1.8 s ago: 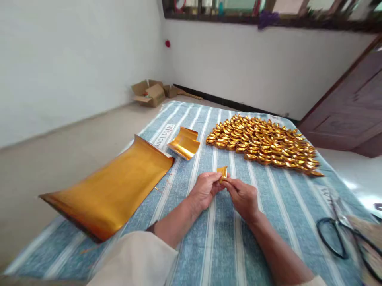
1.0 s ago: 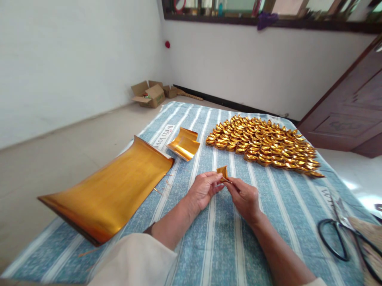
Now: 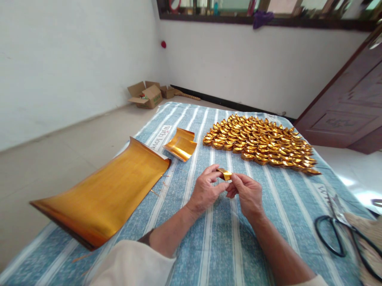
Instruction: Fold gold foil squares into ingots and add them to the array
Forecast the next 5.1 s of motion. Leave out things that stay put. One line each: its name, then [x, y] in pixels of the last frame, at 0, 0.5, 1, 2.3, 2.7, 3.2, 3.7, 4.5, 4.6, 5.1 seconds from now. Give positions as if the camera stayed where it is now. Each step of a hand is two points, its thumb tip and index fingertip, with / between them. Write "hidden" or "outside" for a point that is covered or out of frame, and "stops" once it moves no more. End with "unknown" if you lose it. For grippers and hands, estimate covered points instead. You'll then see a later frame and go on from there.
folded gold foil ingot: [225, 175] [220, 176] [221, 176] [221, 177] [221, 177] [219, 179] [219, 184] [221, 184] stops
left hand: [229, 185]/[229, 175] [225, 179]/[227, 176] [227, 180]/[230, 177] [218, 174]/[222, 172] [219, 174]/[224, 172] [219, 174]/[221, 175] [217, 183]/[219, 182] stops
right hand: [233, 175]/[228, 178] [227, 181]/[223, 177] [228, 183]/[223, 184] [226, 185]/[221, 173] [227, 186]/[220, 176] [228, 187]/[219, 180] [224, 190]/[217, 188] [223, 182]/[220, 186] stops

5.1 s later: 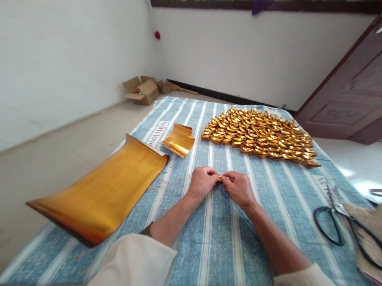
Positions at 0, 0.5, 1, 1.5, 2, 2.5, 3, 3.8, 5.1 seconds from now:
folded gold foil ingot: [220, 179] [220, 179] [220, 179] [221, 178] [220, 179] [220, 175] [227, 172] [221, 170] [220, 171]
left hand: [217, 178]/[220, 177] [217, 178]/[220, 177] [216, 178]/[220, 177] [219, 174]/[221, 175] [215, 168]/[216, 173] [215, 168]/[217, 173] [219, 178]/[219, 166] [218, 175]/[221, 169] [214, 175]/[218, 167]
right hand: [223, 176]/[220, 182] [225, 177]/[220, 183] [225, 177]/[222, 185] [224, 174]/[222, 181] [229, 180]/[228, 176] [228, 178]/[229, 179] [232, 171]/[232, 175] [230, 165]/[229, 162] [226, 174]/[224, 170]

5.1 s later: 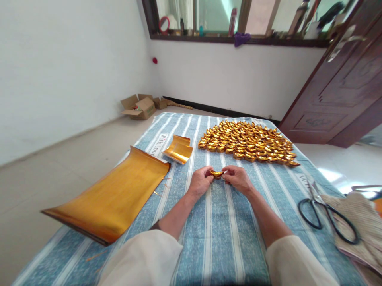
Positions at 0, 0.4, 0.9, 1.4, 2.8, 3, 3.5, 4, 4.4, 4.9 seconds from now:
folded gold foil ingot: [217, 174] [217, 174] [218, 174] [219, 176] [211, 169] stops
left hand: [212, 179]/[215, 171] [212, 179]/[216, 169] [214, 178]/[218, 173] [214, 169]/[217, 172] [211, 171]/[208, 167] stops
right hand: [222, 176]/[220, 173] [221, 177]/[218, 174] [222, 178]/[219, 176] [224, 178]/[220, 176] [213, 176]/[210, 173] [215, 175]/[211, 172] [217, 172]/[215, 172] stops

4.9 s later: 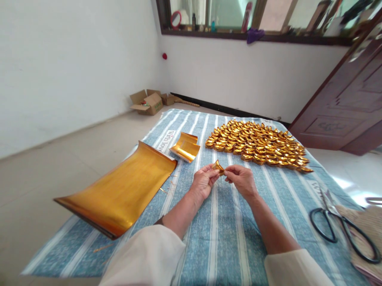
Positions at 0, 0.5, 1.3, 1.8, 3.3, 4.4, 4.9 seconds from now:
left hand: [218, 172]/[215, 165] [219, 172]/[216, 166] [223, 172]/[221, 171] [223, 172]/[220, 172] [221, 173]/[224, 169] [223, 173]/[227, 169] [224, 173]/[227, 167]

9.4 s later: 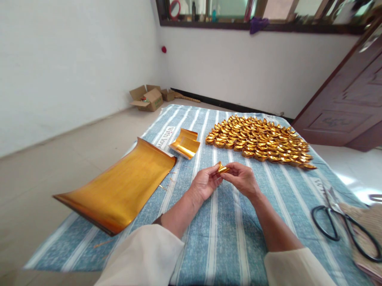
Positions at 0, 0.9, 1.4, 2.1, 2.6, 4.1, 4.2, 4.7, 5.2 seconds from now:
folded gold foil ingot: [222, 168] [232, 164] [228, 166] [231, 160] [232, 156] hidden hidden hidden hidden
left hand: [219, 167]/[221, 165] [220, 165]/[224, 166] [226, 169]/[227, 171] [220, 171]/[221, 171] [219, 172]/[221, 171] [211, 170]/[215, 168] [209, 170]/[212, 163] [209, 169]/[201, 162] [211, 171]/[200, 161]
right hand: [221, 175]/[222, 170] [240, 165]/[238, 168] [235, 167]/[234, 169] [237, 164]/[235, 167] [238, 158]/[237, 164] [228, 173]/[225, 176] [228, 178]/[225, 181] [227, 181]/[223, 183] [227, 181]/[223, 183]

